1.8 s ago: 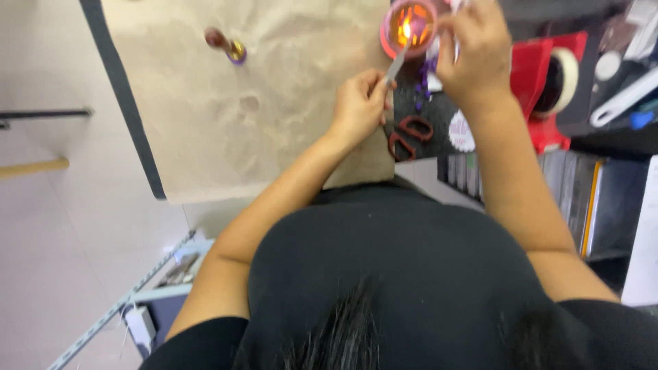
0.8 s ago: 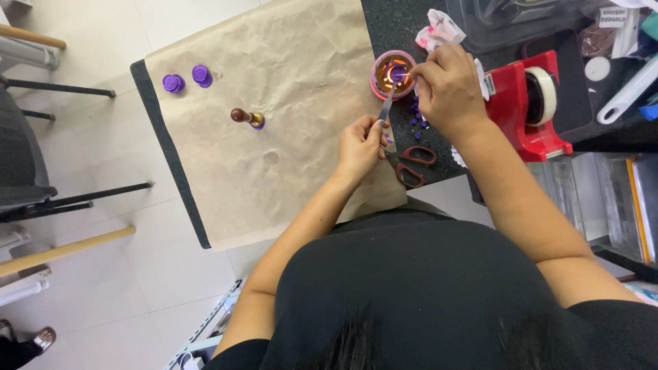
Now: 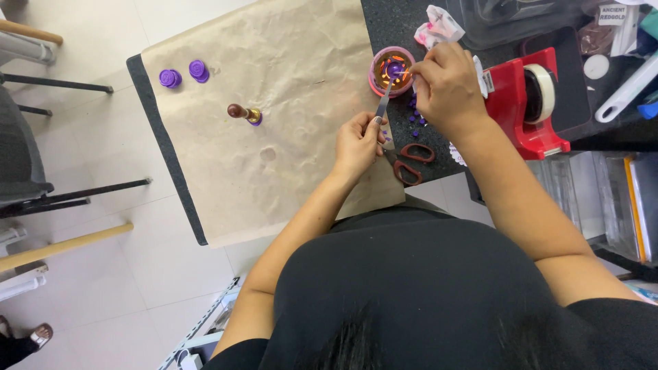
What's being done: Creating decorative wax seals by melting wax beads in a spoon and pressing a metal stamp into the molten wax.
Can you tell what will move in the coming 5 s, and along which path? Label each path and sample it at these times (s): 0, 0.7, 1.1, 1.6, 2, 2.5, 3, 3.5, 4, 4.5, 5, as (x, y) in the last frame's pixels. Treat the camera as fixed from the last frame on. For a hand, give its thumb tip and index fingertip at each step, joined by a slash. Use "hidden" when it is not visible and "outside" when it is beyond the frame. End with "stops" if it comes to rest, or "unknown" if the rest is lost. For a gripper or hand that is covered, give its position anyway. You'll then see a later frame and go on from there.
right hand: (421, 71)/(413, 72) (424, 69)/(415, 67) (427, 64)/(420, 66) (425, 69)/(417, 66) (425, 63)/(420, 69) (422, 67)/(418, 66) (419, 69)/(414, 69) (427, 59)/(427, 65) (423, 58)/(427, 65) (415, 70)/(415, 66) (418, 70)/(416, 68)

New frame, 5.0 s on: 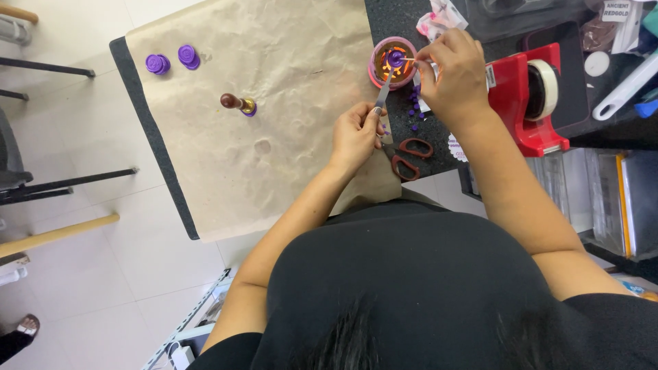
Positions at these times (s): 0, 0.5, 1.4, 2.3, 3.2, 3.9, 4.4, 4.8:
right hand: (420, 63)/(418, 60) (430, 56)/(427, 57) (429, 60)/(426, 74) (418, 71)/(423, 75) (422, 70)/(415, 76) (420, 74)/(421, 77) (421, 71)/(419, 78) (425, 71)/(422, 84)

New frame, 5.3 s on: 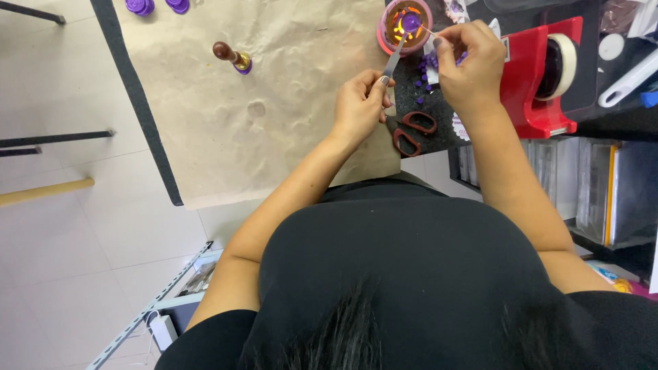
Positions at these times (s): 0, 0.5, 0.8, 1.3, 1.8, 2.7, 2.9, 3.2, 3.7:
metal wax melting spoon: (394, 60) (394, 58) (387, 51) (387, 52) (390, 67) (318, 114) (313, 119) stops
wooden cotton swab stick: (431, 32) (427, 34) (423, 57) (399, 101) stops
left hand: (383, 79)/(394, 88) (382, 78)/(394, 86) (375, 71)/(387, 79) (376, 73)/(386, 81) (385, 87)/(394, 90) (266, 145)/(261, 143) (291, 150)/(278, 125) (298, 160)/(284, 123) (300, 163)/(280, 130)
right hand: (441, 40)/(438, 43) (435, 39)/(435, 42) (435, 59)/(433, 59) (407, 102)/(406, 103) (389, 81)/(386, 84) (328, 121)/(325, 128) stops

